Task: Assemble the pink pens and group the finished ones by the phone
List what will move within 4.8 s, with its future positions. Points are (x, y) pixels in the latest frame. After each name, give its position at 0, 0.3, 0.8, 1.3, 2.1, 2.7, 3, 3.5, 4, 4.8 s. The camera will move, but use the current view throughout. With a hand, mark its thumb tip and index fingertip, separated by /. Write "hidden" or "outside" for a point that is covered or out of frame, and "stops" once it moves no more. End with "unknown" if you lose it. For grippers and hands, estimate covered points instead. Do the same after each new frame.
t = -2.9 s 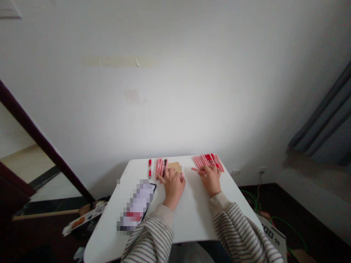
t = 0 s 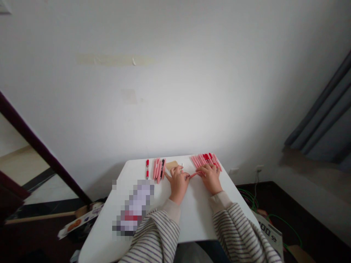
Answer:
pink pen front barrel: (182, 174) (182, 174) (182, 174) (182, 174) (182, 174) (182, 174) (182, 173) (182, 172) (182, 175) (168, 173)
white ink refill: (182, 165) (182, 165) (182, 165) (182, 165) (182, 165) (182, 165) (183, 166) (186, 164) (189, 173) (190, 170)
left hand: (190, 177)/(190, 177) (190, 178)/(190, 178) (190, 177)/(190, 177) (189, 178)/(189, 178) (186, 176)/(186, 175) (183, 174)/(180, 177) (183, 175)/(181, 177) (180, 176)/(180, 176) (178, 177)/(178, 175) (169, 177)/(168, 177)

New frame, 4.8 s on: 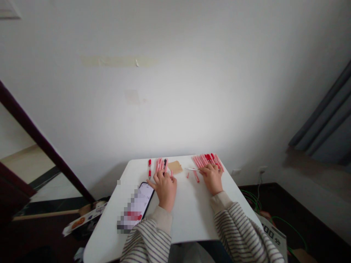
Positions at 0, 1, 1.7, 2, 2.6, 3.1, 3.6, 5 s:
white ink refill: (191, 169) (188, 174) (187, 180) stops
left hand: (171, 177)/(170, 176) (178, 178)/(179, 177) (176, 181)/(177, 181) (177, 182)/(177, 180) (175, 185)/(170, 176) (173, 185)/(168, 175) (174, 184)/(169, 175) (188, 176)/(188, 176)
right hand: (201, 170)/(199, 170) (196, 173)/(194, 172) (194, 171)/(191, 172) (190, 172)/(187, 173) (196, 171)/(192, 168) (199, 173)/(195, 170) (194, 177)/(190, 175) (197, 170)/(195, 170)

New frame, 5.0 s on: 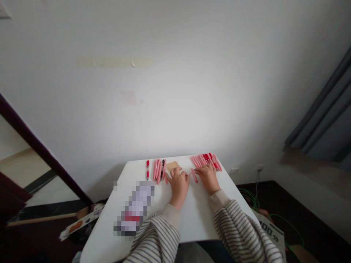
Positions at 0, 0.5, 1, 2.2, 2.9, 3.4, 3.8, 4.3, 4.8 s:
pink pen rear barrel: (194, 176) (194, 176) (194, 176) (196, 176) (197, 168) (195, 172) (194, 173) (199, 168) (199, 169)

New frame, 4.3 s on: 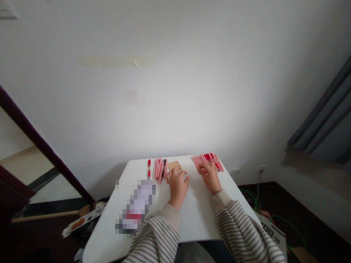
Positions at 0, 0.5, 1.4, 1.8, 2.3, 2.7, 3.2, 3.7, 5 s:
pink pen rear barrel: (200, 168) (200, 168) (199, 169) (195, 172) (195, 173) (196, 172) (196, 171) (193, 174) (192, 175)
white ink refill: (189, 183) (189, 180) (187, 171) (187, 173) (186, 171) (189, 168) (189, 169) (186, 174) (185, 176)
left hand: (188, 177)/(187, 174) (187, 180)/(188, 180) (179, 174)/(181, 173) (179, 173)/(182, 173) (180, 173)/(179, 167) (175, 179)/(173, 176) (174, 177)/(175, 177) (174, 174)/(175, 174) (178, 176)/(180, 176)
right hand: (199, 168)/(197, 166) (198, 169)/(197, 166) (199, 171)/(197, 167) (195, 172)/(193, 170) (193, 174)/(191, 172) (195, 172)/(194, 170) (195, 172)/(193, 171) (194, 174)/(191, 172) (192, 176)/(189, 174)

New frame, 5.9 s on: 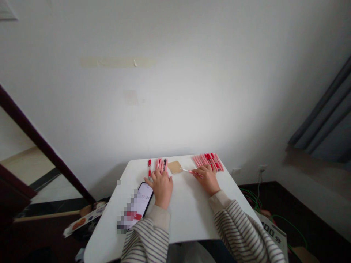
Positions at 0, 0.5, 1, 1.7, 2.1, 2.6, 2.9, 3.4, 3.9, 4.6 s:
pink pen front barrel: (168, 173) (168, 173) (175, 172) (182, 176) stops
left hand: (169, 177)/(166, 174) (167, 176)/(166, 175) (172, 171)/(172, 170) (178, 175)/(180, 174) stops

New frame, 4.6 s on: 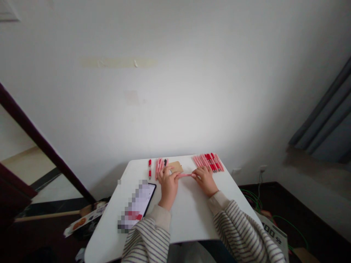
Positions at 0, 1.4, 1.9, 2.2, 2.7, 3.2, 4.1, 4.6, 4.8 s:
pink pen rear barrel: (191, 175) (205, 170) (206, 171) (206, 171) (204, 169) (201, 170) stops
pink pen front barrel: (182, 175) (196, 176) (197, 177) (198, 177) (196, 175) (193, 174) stops
brown paper square: (175, 167) (174, 168) (181, 172) stops
left hand: (179, 175)/(181, 174) (184, 182)/(180, 173) (185, 183)/(186, 177) (185, 184)/(188, 180) stops
right hand: (191, 174)/(191, 175) (213, 160)/(208, 165) (214, 161)/(212, 168) (214, 162)/(211, 168) (208, 162)/(204, 163) (196, 168)/(198, 171) (192, 173)/(192, 175) stops

